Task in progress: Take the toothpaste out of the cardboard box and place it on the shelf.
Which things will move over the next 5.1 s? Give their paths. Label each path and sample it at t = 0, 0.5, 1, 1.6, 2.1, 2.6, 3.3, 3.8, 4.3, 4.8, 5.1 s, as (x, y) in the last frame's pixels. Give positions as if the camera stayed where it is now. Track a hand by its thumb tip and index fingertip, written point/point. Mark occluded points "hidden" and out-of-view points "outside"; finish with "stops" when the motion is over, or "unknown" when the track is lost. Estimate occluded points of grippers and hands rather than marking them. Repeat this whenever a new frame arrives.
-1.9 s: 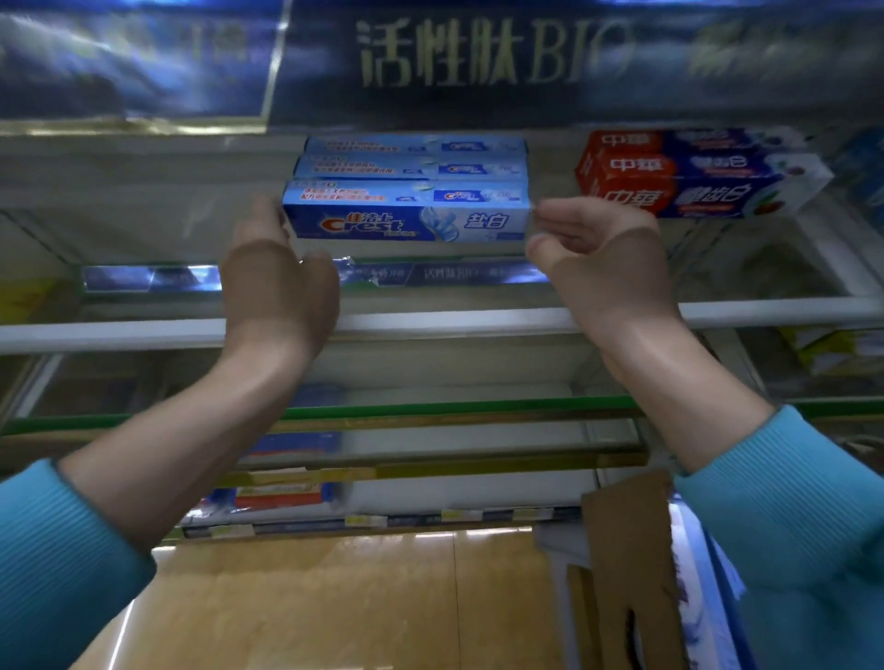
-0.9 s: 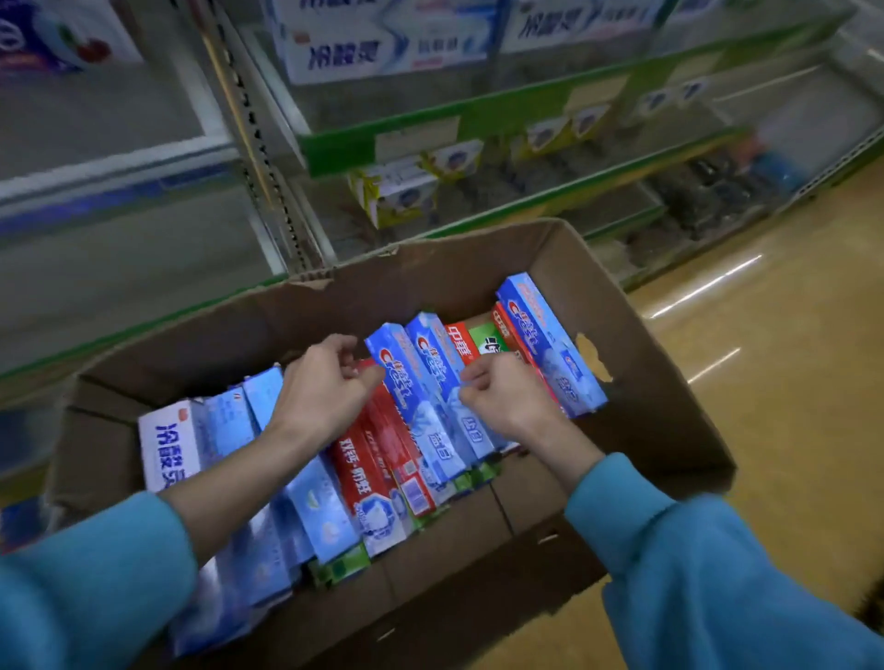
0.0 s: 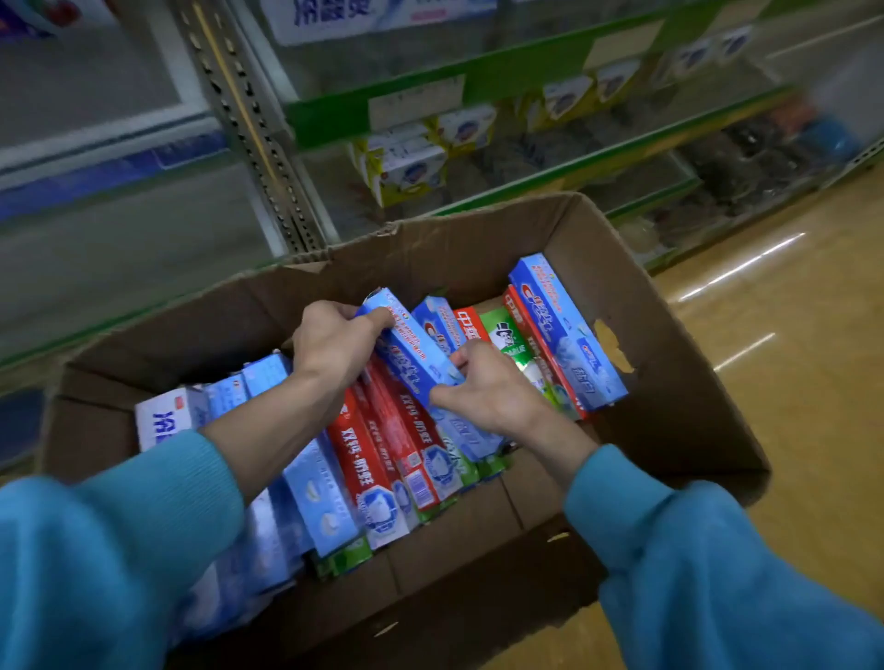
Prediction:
blue Crest toothpaste box: (428, 373) (236, 334) outside outside outside outside outside stops
blue Crest toothpaste box: (441, 326) (441, 326) (441, 326) (441, 326) (441, 326) (441, 326) (441, 326) (441, 326) (468, 377) (419, 365) (162, 351)
left hand: (392, 307)/(384, 327) (59, 276)/(78, 238) outside outside outside outside outside (371, 329)/(359, 313) (423, 342)/(408, 336) (378, 305)/(349, 274) (155, 264)/(165, 249)
right hand: (428, 394)/(448, 384) (247, 340)/(235, 321) outside outside outside outside outside (427, 332)/(432, 323) (460, 381)/(481, 356) (443, 377)/(442, 344) (296, 359)/(282, 317)

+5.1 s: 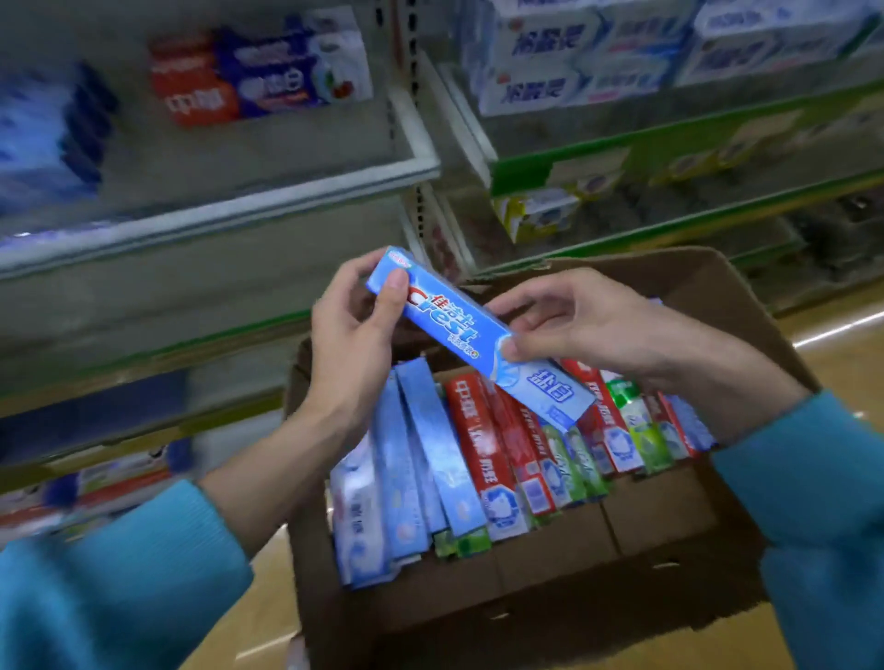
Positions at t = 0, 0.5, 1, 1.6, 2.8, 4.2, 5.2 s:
blue Crest toothpaste box: (481, 338) (21, 247) outside outside outside stops
blue Crest toothpaste box: (691, 421) (691, 421) (691, 421) (691, 421) (691, 421) (676, 345) (247, 280)
left hand: (403, 275)/(403, 265) outside outside outside (64, 221)/(49, 200) (572, 345)/(553, 323) (9, 255)/(54, 225)
right hand: (499, 360)/(487, 326) (128, 242)/(163, 215) outside (42, 194)/(49, 159) (301, 188)/(316, 163) (661, 409)/(699, 354) (259, 222)/(258, 214)

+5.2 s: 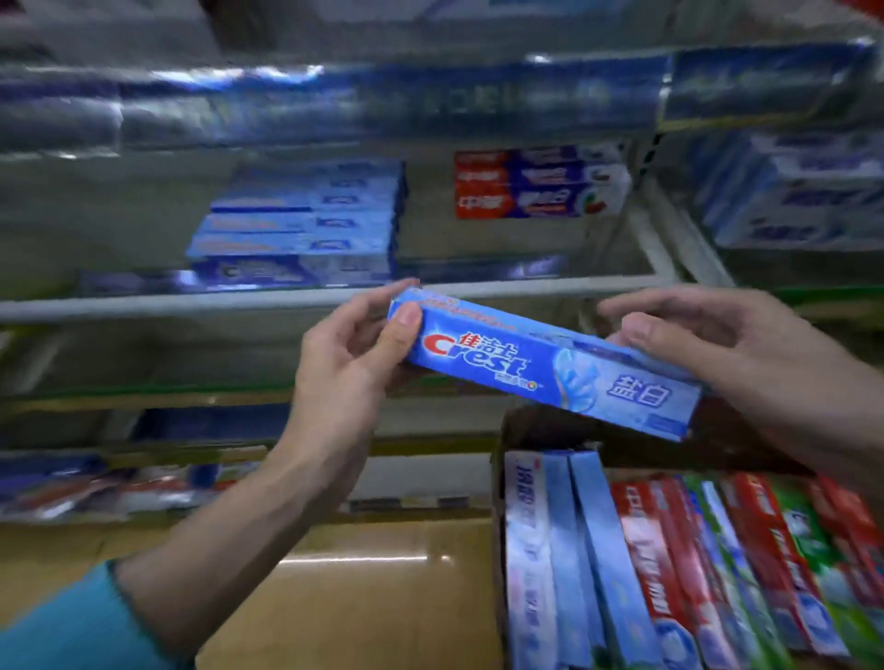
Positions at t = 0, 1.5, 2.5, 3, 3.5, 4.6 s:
blue Crest toothpaste box: (546, 363) (348, 149) (307, 146) (307, 146) (307, 146) hidden
white Lengsuanling toothpaste box: (530, 560) (530, 560) (530, 560) (530, 560) (530, 554) outside
left hand: (412, 315)/(417, 292) (249, 149)/(224, 133) (403, 303)/(395, 298) (575, 399)/(566, 393) (565, 378)/(559, 370) outside
right hand: (632, 335)/(598, 319) (376, 152)/(393, 142) (593, 305)/(607, 286) (532, 517)/(556, 478) (506, 531)/(551, 492) outside

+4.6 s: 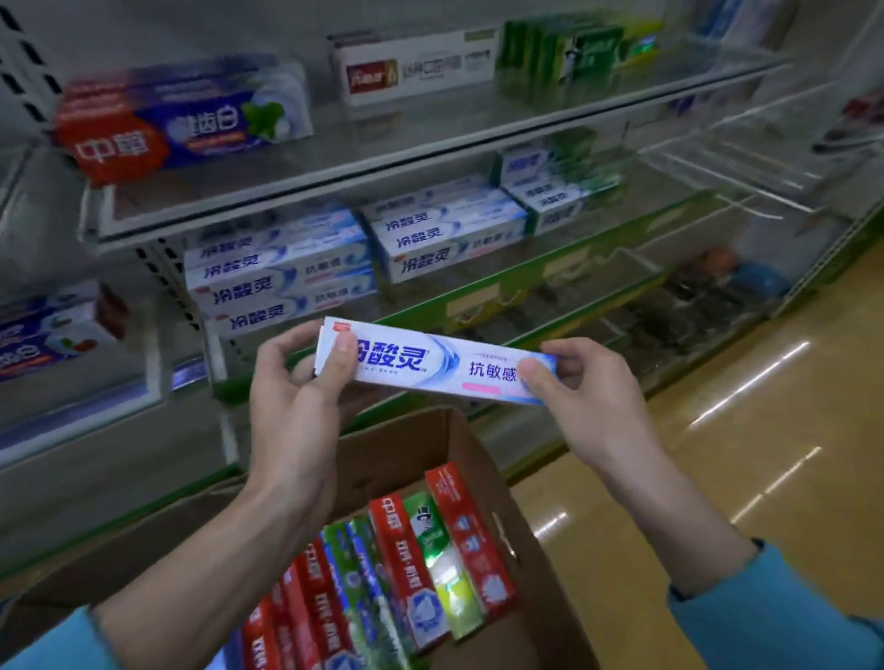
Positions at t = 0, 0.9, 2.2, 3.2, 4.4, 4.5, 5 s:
white Lengsuanling toothpaste box: (435, 363) (460, 189) (443, 180) (269, 225) (308, 317) (309, 317) (313, 309)
left hand: (346, 340)/(331, 334) (426, 191)/(423, 198) (397, 223)/(387, 191) (200, 303)/(176, 245) (240, 376)/(221, 338) (241, 377)/(223, 338) (162, 490)/(106, 472)
right hand: (525, 360)/(539, 345) (514, 180)/(512, 170) (492, 167)/(493, 154) (345, 223)/(339, 193) (376, 306)/(374, 283) (377, 304)/(375, 283) (347, 380)/(324, 350)

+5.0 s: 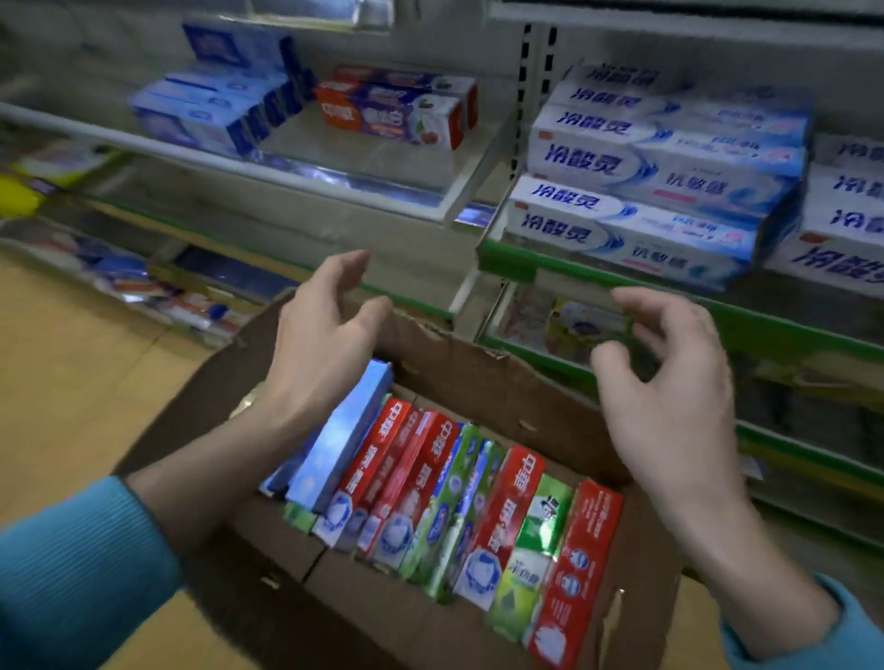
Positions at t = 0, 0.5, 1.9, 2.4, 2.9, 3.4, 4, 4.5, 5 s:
white Lengsuanling toothpaste box: (306, 376) (306, 376) (313, 410) (305, 401) (321, 344) (511, 344) (711, 380) (802, 405) (837, 325)
blue Crest toothpaste box: (341, 439) (341, 439) (347, 437) (338, 433) (353, 408) stops
light blue toothpaste box: (309, 421) (309, 421) (313, 425) (329, 399) stops
left hand: (385, 297)/(368, 250) (275, 392)/(262, 366) (298, 416)/(277, 398) (281, 414)/(255, 404) (273, 326)/(251, 346) (347, 225)/(339, 218) (692, 269)/(701, 320) outside/(868, 344) outside
right hand: (606, 338)/(611, 285) (387, 434)/(397, 398) (316, 436)/(355, 418) (298, 442)/(339, 406) (206, 413)/(284, 306) (548, 428)/(500, 348) outside outside outside

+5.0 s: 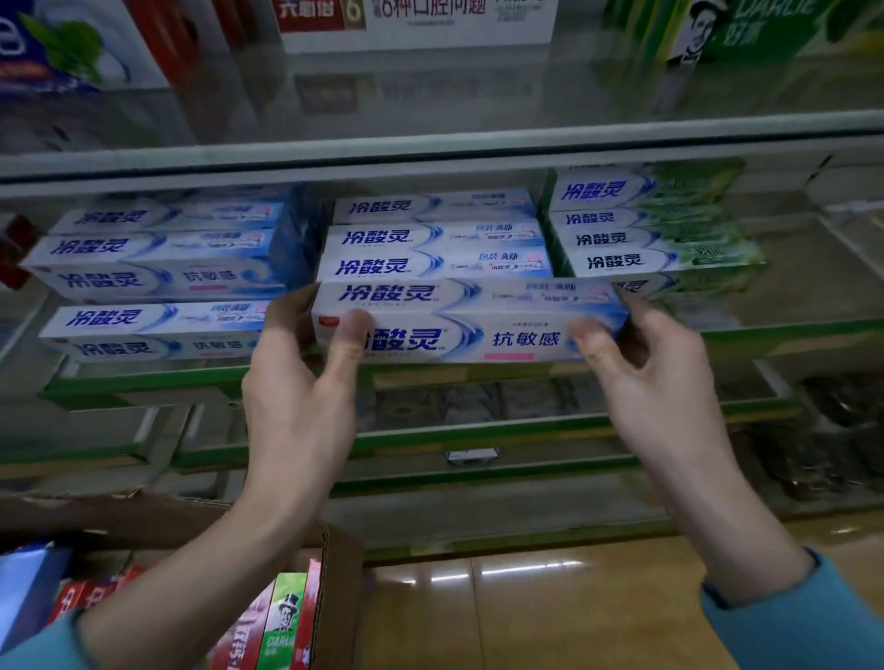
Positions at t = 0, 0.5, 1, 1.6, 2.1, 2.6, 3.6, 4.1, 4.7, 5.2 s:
white Lengsuanling toothpaste box: (470, 321) (448, 319) (451, 317) (489, 297) stops
blue Crest toothpaste box: outside outside outside outside outside outside outside outside outside (26, 448)
left hand: (356, 305)/(339, 292) (342, 314)/(336, 295) (351, 316)/(335, 292) (23, 426)/(60, 407) outside outside outside outside outside outside
right hand: (578, 315)/(576, 303) (530, 318)/(538, 294) (519, 320)/(538, 291) (348, 373)/(341, 341) outside/(33, 588) outside/(0, 634) outside/(10, 628) outside outside (88, 446)/(150, 397)

